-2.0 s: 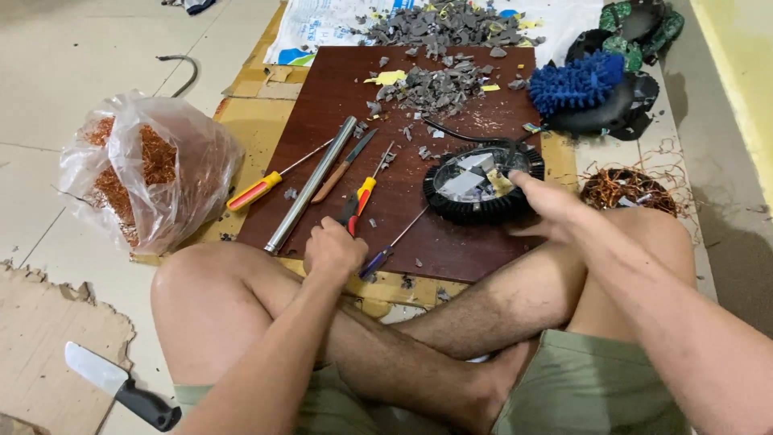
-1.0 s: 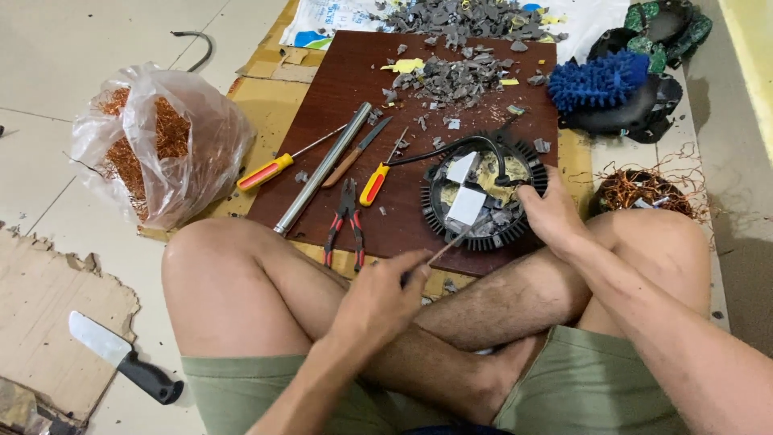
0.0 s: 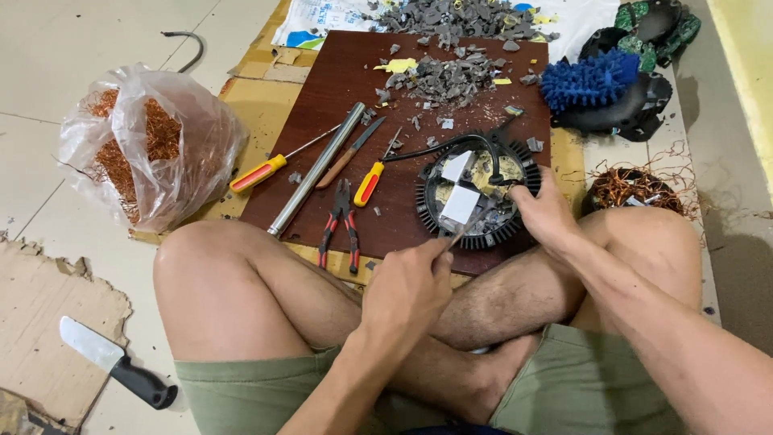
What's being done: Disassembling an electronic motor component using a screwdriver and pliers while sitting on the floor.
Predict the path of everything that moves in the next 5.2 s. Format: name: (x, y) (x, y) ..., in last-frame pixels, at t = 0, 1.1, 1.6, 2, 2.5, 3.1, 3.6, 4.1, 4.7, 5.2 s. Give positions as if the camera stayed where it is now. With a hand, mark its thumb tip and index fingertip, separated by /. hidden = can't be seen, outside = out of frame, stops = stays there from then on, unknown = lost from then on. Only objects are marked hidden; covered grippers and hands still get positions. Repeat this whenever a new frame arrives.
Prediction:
purple-handled screwdriver: (444, 248) (436, 253) (480, 251) (457, 257) (456, 244) (460, 257) (463, 266) hidden hidden (457, 244)
left hand: (447, 257)/(454, 248) (425, 258)/(435, 255) (481, 282)/(485, 272) (456, 278)/(461, 275) (445, 266)/(450, 267) (459, 228)/(464, 248) (455, 312)/(457, 270) (447, 274)/(450, 273) (454, 267)/(457, 268) (439, 274)/(448, 252)

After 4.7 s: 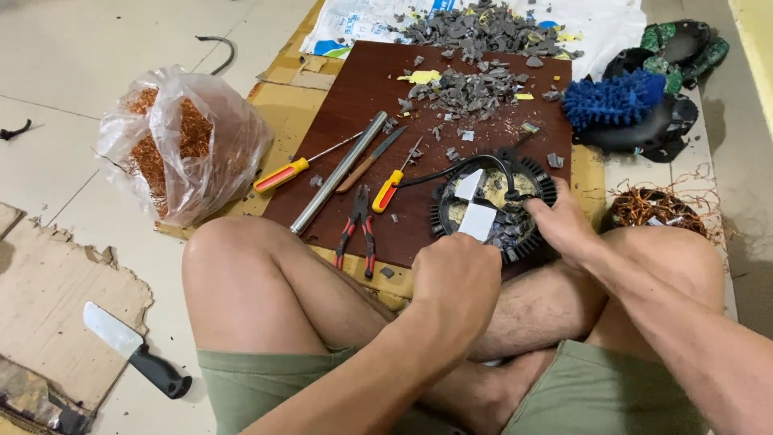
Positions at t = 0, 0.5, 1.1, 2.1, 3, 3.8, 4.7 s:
purple-handled screwdriver: hidden (472, 254) (460, 246) (465, 242) (457, 243) (466, 240) (449, 255)
left hand: (466, 276)/(469, 277) (450, 282)/(460, 261) (460, 276)/(463, 261) (468, 272)/(470, 249) (457, 275)/(463, 244) (450, 276)/(457, 249) (443, 272)/(450, 257)
right hand: (522, 207)/(540, 178) (516, 202)/(529, 177) (523, 202)/(546, 177) (525, 197)/(541, 186) (535, 198)/(552, 196) (541, 199)/(556, 198) (538, 205)/(554, 204)

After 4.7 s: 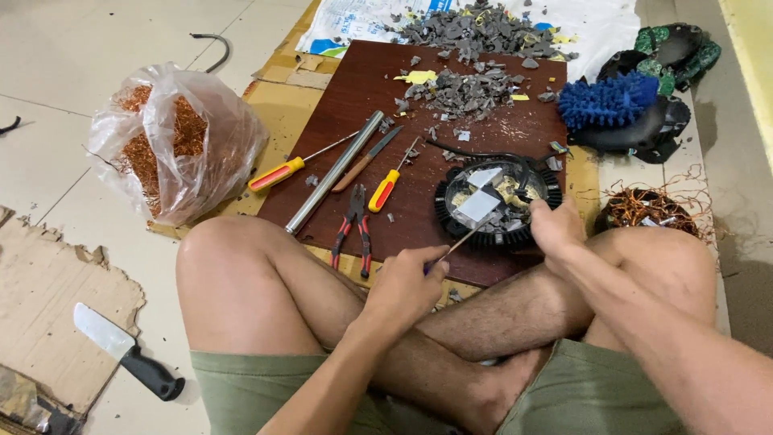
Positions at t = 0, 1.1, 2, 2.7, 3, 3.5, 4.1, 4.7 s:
purple-handled screwdriver: (447, 254) hidden (475, 244) (426, 250) (418, 247) (409, 242) (406, 241) (426, 248)
round black finned motor housing: (498, 199) (487, 210) (488, 208) (489, 192) (489, 193) (497, 164) (453, 129) (504, 165)
left hand: (441, 271)/(449, 255) (477, 284)/(481, 292) (467, 264)/(470, 254) (421, 267)/(425, 269) (414, 262)/(416, 264) (409, 243)/(405, 245) (406, 244)/(409, 246) (426, 266)/(430, 250)
right hand: (536, 204)/(552, 203) (523, 212)/(546, 188) (523, 211)/(544, 187) (494, 205)/(504, 198) (529, 184)/(564, 170) (505, 166)/(537, 158) (486, 161)/(480, 114) (511, 171)/(535, 167)

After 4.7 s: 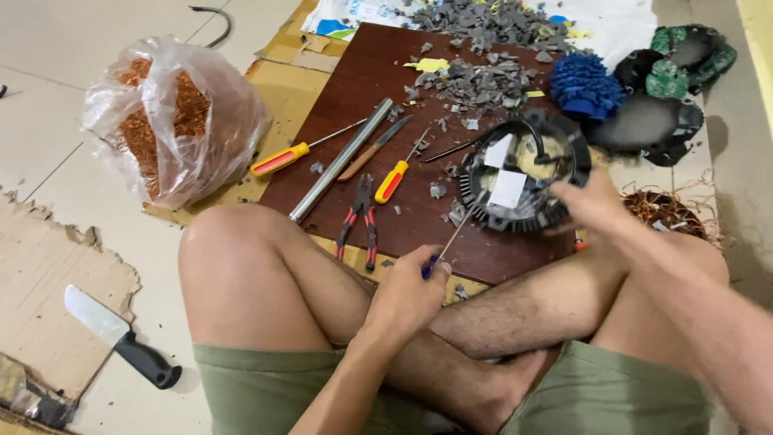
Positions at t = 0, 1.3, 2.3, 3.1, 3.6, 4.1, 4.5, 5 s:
purple-handled screwdriver: (442, 251) (471, 272) hidden (460, 289) (479, 303) (466, 287) (472, 286) (480, 271)
round black finned motor housing: (524, 170) (497, 224) (499, 225) (497, 223) (503, 223) (511, 217) stops
left hand: (443, 271)/(446, 254) (456, 280)/(461, 280) (469, 284)/(474, 280) (440, 300)/(455, 290) (460, 333)/(450, 340) (456, 296)/(464, 289) (458, 299)/(466, 290) (465, 280)/(477, 272)
right hand: (532, 177)/(555, 174) (510, 203)/(542, 197) (523, 213)/(549, 208) (529, 207)/(555, 205) (537, 215)/(566, 200) (547, 206)/(561, 191) (550, 202)/(557, 195) (545, 191)/(558, 201)

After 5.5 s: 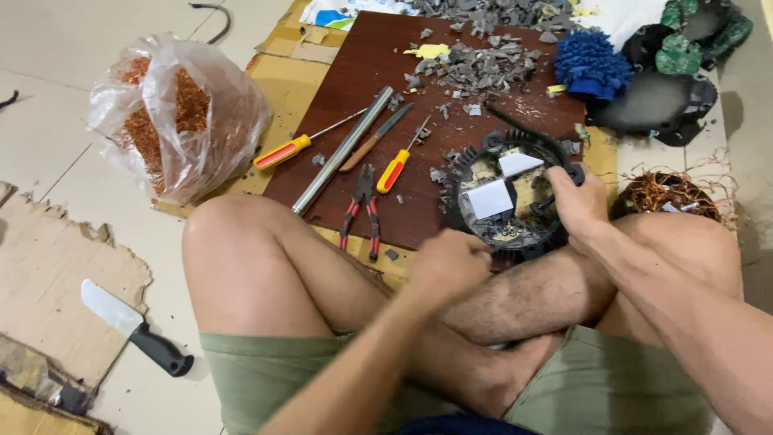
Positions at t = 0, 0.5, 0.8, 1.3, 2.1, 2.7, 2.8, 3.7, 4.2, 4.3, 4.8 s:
purple-handled screwdriver: (493, 250) (486, 242) (497, 241) (493, 241) (479, 260) (495, 267) (492, 269) (482, 230) (482, 229) (489, 234) (487, 262)
left hand: (480, 260)/(488, 258) (474, 254)/(477, 250) (488, 243)/(488, 243) (479, 252)/(480, 250) (469, 268)/(473, 265) (490, 279)/(494, 274) (485, 280)/(489, 274) (471, 241)/(471, 245) (470, 247)/(474, 248) (477, 248)/(482, 250) (462, 281)/(476, 277)
right hand: (549, 173)/(559, 185) (549, 175)/(555, 189) (548, 173)/(554, 189) (543, 181)/(551, 195) (546, 179)/(546, 196) (541, 181)/(551, 192) (538, 178)/(548, 192) (556, 179)/(556, 200) (567, 176)/(562, 196) (576, 177)/(568, 192) (549, 188)/(567, 192)

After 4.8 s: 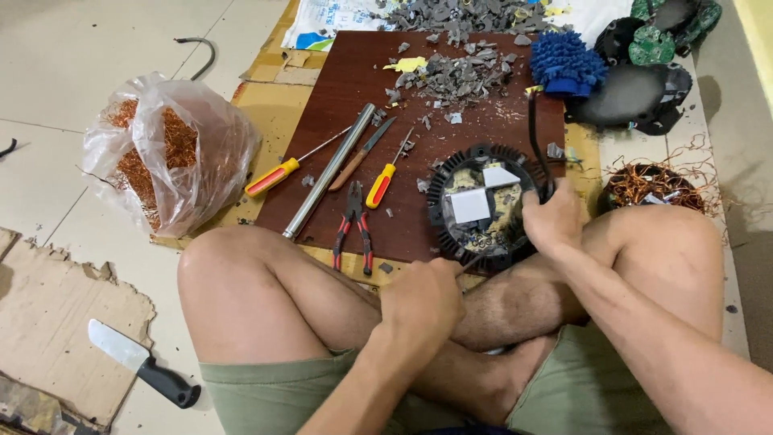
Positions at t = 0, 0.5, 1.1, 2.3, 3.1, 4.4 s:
purple-handled screwdriver: (466, 268) (454, 273) (430, 264) (434, 252) (443, 254) hidden
round black finned motor housing: (487, 207) (482, 207) (483, 199) (479, 190) (478, 193) (486, 207)
left hand: (442, 289)/(457, 284) (441, 292)/(451, 285) (422, 283)/(426, 265) (414, 264)/(424, 272) (428, 277)/(436, 273) (468, 286)/(461, 289)
right hand: (527, 188)/(546, 190) (486, 177)/(519, 176) (519, 181)/(524, 201) (516, 179)/(533, 171) (503, 180)/(526, 168) (520, 200)/(537, 183)

